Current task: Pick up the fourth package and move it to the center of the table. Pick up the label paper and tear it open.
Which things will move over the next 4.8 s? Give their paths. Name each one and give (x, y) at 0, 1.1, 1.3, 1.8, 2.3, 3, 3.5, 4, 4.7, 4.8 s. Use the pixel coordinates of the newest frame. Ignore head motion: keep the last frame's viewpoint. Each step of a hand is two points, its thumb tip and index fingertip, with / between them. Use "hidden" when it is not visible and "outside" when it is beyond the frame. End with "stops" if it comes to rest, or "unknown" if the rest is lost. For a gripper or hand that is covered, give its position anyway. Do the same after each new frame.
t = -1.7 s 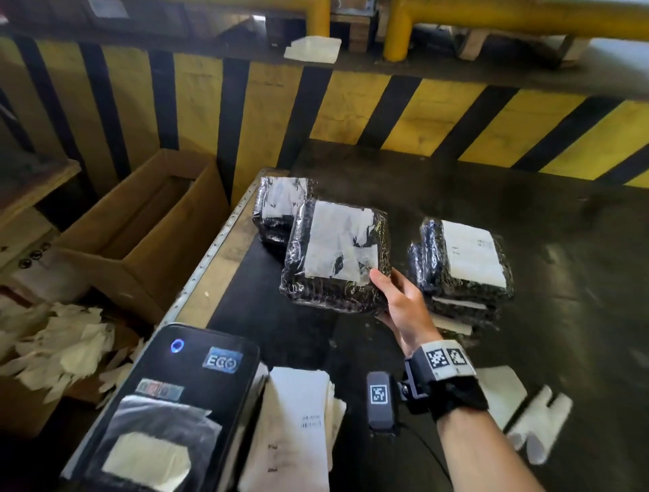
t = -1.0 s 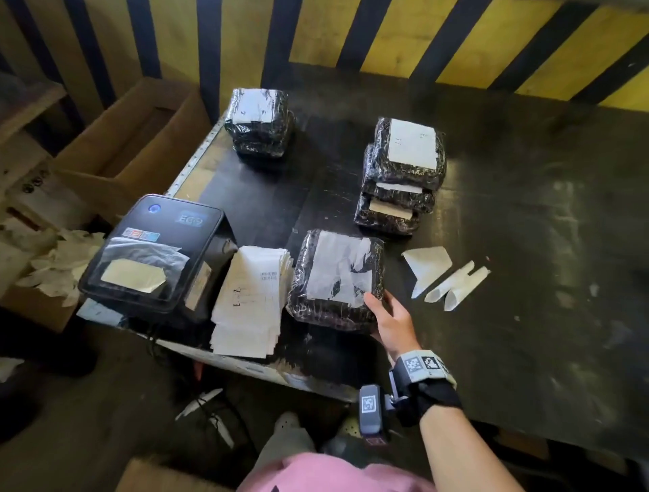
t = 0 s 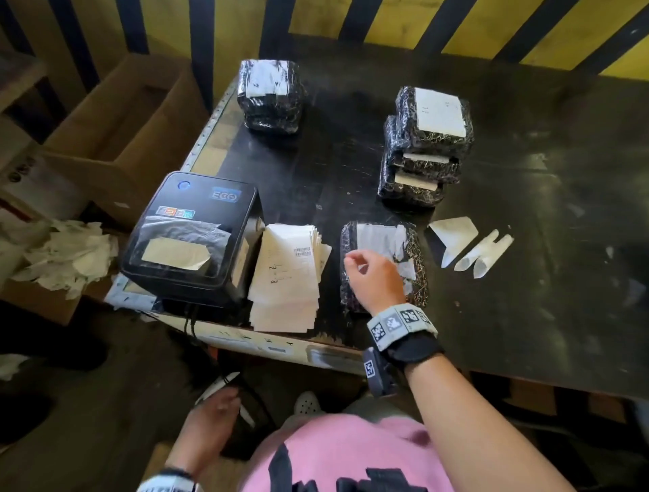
white shipping label: (286, 263) (289, 260) (290, 260) (294, 257) (302, 240) (355, 213) (361, 212) (358, 212) (364, 226) (364, 226)

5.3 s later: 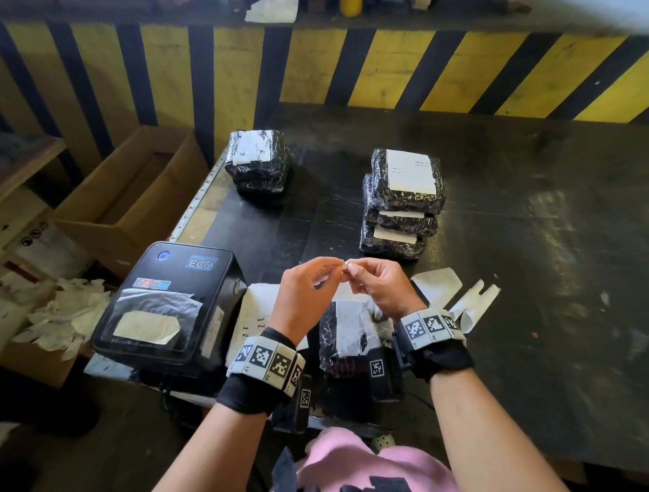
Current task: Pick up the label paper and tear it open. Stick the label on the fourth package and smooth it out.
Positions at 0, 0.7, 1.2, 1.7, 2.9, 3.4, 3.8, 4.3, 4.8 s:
white shipping label: (342, 288) (348, 297) (349, 300) (345, 263) (343, 255) (314, 238) (335, 247) (349, 257) (355, 278)
white backing paper: hidden hidden hidden hidden (409, 262) (492, 254) (467, 287) stops
left hand: (342, 270)/(345, 261) (350, 267)/(351, 267) (353, 267)/(350, 270) (334, 253)/(338, 257) (295, 234)/(300, 240) (292, 231)/(293, 233) (318, 244)/(320, 247) (349, 300)/(316, 252) (328, 302)/(326, 284)
right hand: (348, 265)/(340, 268) (355, 266)/(347, 272) (353, 269)/(345, 276) (362, 260)/(348, 263) (442, 256)/(434, 263) (507, 254)/(498, 254) (394, 242)/(389, 248) (385, 224)/(379, 238) (381, 243)/(375, 256)

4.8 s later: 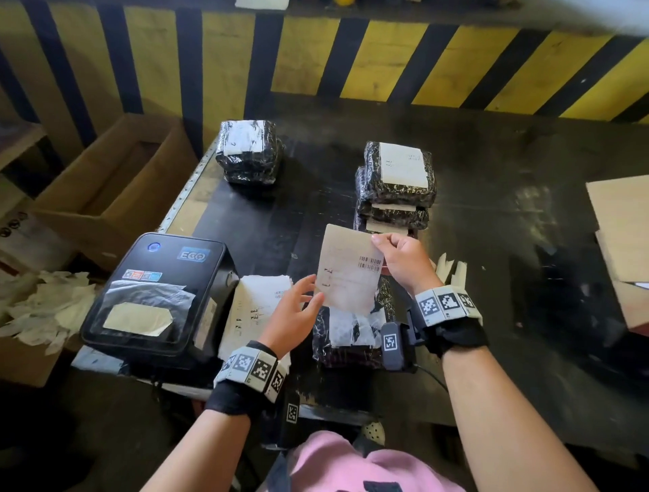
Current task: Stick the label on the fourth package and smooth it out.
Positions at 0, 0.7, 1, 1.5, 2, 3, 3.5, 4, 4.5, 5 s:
white shipping label: (349, 270) (359, 306) stops
left hand: (323, 293)/(320, 275) (338, 328)/(337, 310) (333, 329)/(334, 307) (331, 326)/(326, 305) (330, 327)/(326, 307) (334, 326)/(328, 302) (335, 327)/(327, 303) (333, 327)/(328, 302) (343, 322)/(344, 297) (345, 300)/(344, 271)
right hand: (374, 235)/(369, 247) (373, 276)/(376, 256) (371, 279)/(372, 278) (367, 278)/(363, 276) (367, 278)/(364, 277) (373, 272)/(370, 269) (367, 279)/(364, 277) (369, 282)/(365, 274) (360, 296)/(357, 279) (364, 296)/(360, 280)

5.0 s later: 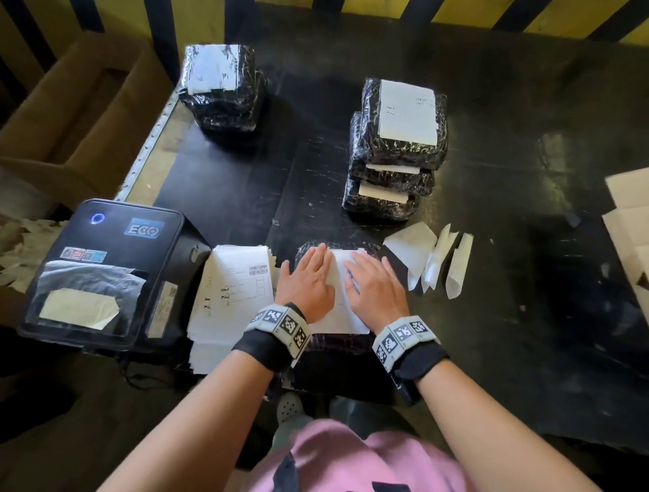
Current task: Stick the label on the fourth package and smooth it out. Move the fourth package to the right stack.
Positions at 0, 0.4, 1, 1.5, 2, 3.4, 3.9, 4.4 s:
black plastic-wrapped package: (336, 296) (336, 296) (336, 296) (336, 296) (338, 298) hidden hidden (301, 173)
white shipping label: (338, 290) (338, 290) (338, 290) (338, 290) (340, 292) hidden hidden (303, 161)
left hand: (327, 281)/(328, 247) (325, 281)/(324, 250) (331, 294)/(333, 271) (335, 326)/(337, 299) (320, 329)/(321, 303) unknown
right hand: (349, 278)/(346, 257) (355, 270)/(366, 244) (351, 307)/(355, 290) (360, 322)/(363, 313) (370, 331)/(372, 318) unknown

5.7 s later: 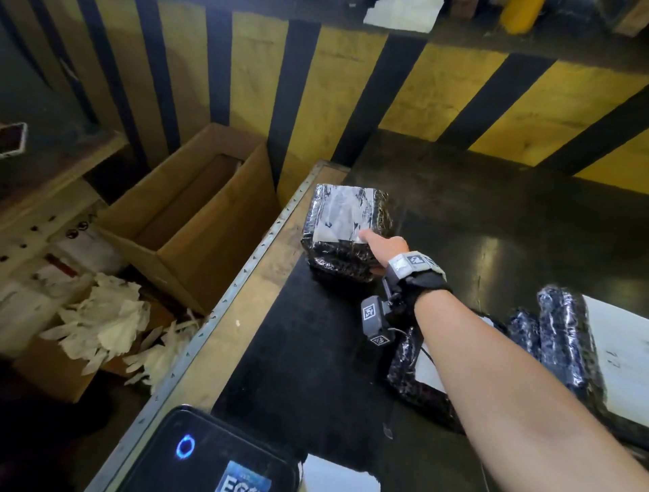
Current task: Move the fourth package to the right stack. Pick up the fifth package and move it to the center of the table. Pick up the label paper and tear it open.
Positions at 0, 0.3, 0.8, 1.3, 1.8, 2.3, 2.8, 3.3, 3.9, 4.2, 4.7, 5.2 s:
white shipping label: (340, 477) (340, 477) (340, 477) (340, 477) (340, 477) (340, 477) (340, 477) outside (366, 491) outside outside outside

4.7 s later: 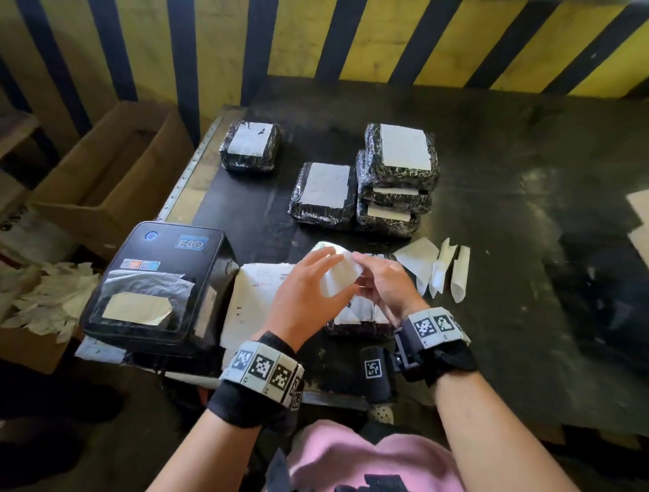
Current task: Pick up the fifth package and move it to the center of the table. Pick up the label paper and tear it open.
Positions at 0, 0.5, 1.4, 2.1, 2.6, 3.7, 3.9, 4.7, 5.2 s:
white shipping label: (338, 270) (345, 263) (346, 253) (349, 260) (366, 226) (355, 234) (338, 228) (352, 229) (368, 227)
white backing paper: hidden hidden hidden hidden hidden (421, 248) (435, 248) (420, 253) (420, 253)
left hand: (356, 285)/(345, 255) (359, 262)/(361, 241) (359, 244)/(358, 233) (363, 246)/(365, 241) (339, 219)/(343, 226) (311, 209)/(316, 213) (298, 205)/(301, 211) (341, 225)/(342, 226) (373, 274)/(339, 228)
right hand: (352, 254)/(341, 262) (359, 244)/(345, 255) (364, 246)/(356, 241) (367, 247)/(358, 246) (376, 241)/(371, 247) (446, 245)/(441, 251) (468, 250)/(462, 254) (394, 209)/(388, 220) (409, 188)/(404, 193)

